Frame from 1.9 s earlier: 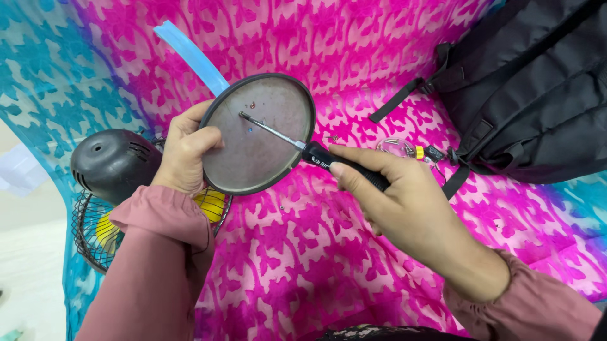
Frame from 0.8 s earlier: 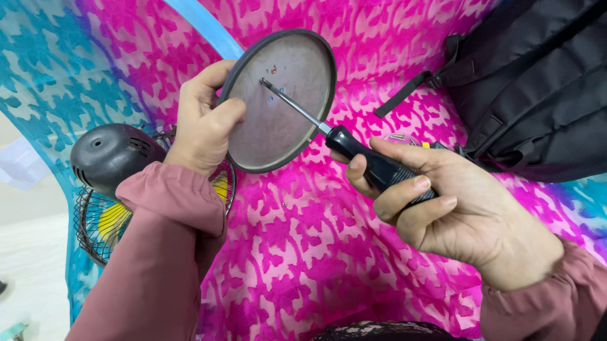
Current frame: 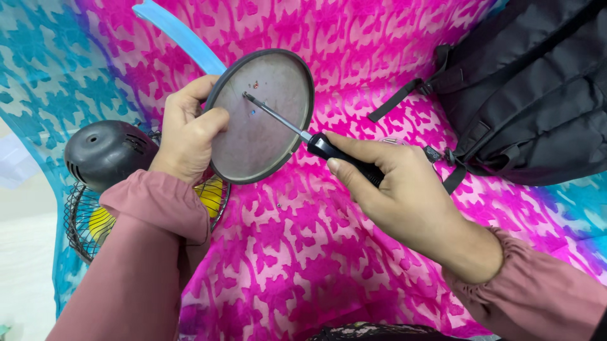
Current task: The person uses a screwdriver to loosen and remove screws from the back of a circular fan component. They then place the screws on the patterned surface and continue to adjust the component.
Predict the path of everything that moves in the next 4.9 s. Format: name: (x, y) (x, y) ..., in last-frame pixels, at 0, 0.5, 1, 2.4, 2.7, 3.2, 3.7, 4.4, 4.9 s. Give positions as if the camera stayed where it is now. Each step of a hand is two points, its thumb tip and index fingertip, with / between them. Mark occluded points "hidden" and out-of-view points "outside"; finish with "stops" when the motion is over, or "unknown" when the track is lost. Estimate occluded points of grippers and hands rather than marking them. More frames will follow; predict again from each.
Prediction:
round metal fan base with black rim and blue arm: (259, 117) (258, 115) (213, 88) (258, 101) (260, 100) (258, 101) (257, 101) (253, 100) (246, 101)
black-handled screwdriver: (318, 144) (314, 149) (373, 113) (345, 182) stops
left hand: (223, 116)/(240, 91) (222, 121)/(232, 94) (170, 91)/(167, 61) (229, 125)/(225, 101) (231, 126)/(228, 101) (229, 129)/(224, 101) (226, 127)/(224, 102) (222, 129)/(217, 99) (214, 131)/(212, 105)
right hand: (335, 167)/(327, 137) (349, 148)/(328, 172) (368, 137)/(371, 142) (351, 169)/(350, 161) (334, 154)/(316, 133) (331, 155)/(319, 139) (339, 142)/(329, 135) (329, 140)/(330, 138) (339, 148)/(342, 147)

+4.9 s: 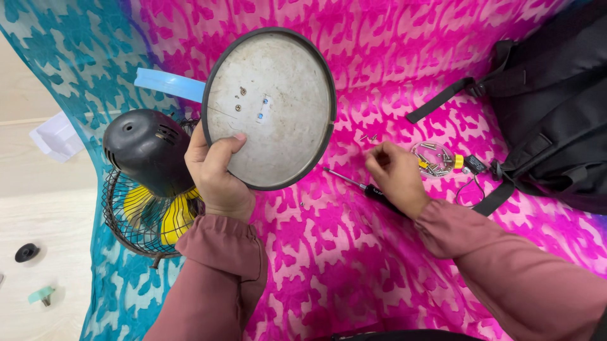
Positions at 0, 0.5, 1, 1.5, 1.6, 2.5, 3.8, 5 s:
round metal fan base with black rim and blue arm: (269, 109) (270, 95) (282, 103) (310, 107) (313, 107) (302, 99) (316, 94) (331, 111)
small metal screw: (365, 153) (374, 161) (395, 144) hidden hidden hidden hidden (326, 132)
left hand: (233, 140)/(233, 112) (221, 131)/(218, 96) (209, 119)/(237, 89) (212, 124)/(253, 95) (243, 127)/(268, 104) (260, 124)/(260, 95) (255, 110)/(272, 86) (295, 126)/(275, 105)
right hand: (368, 158)/(371, 156) (382, 167)/(376, 161) (402, 152)/(399, 146) (410, 137)/(401, 137) (410, 134)/(403, 133) (403, 129)/(402, 128) (402, 134)/(403, 132) (334, 136)/(338, 125)

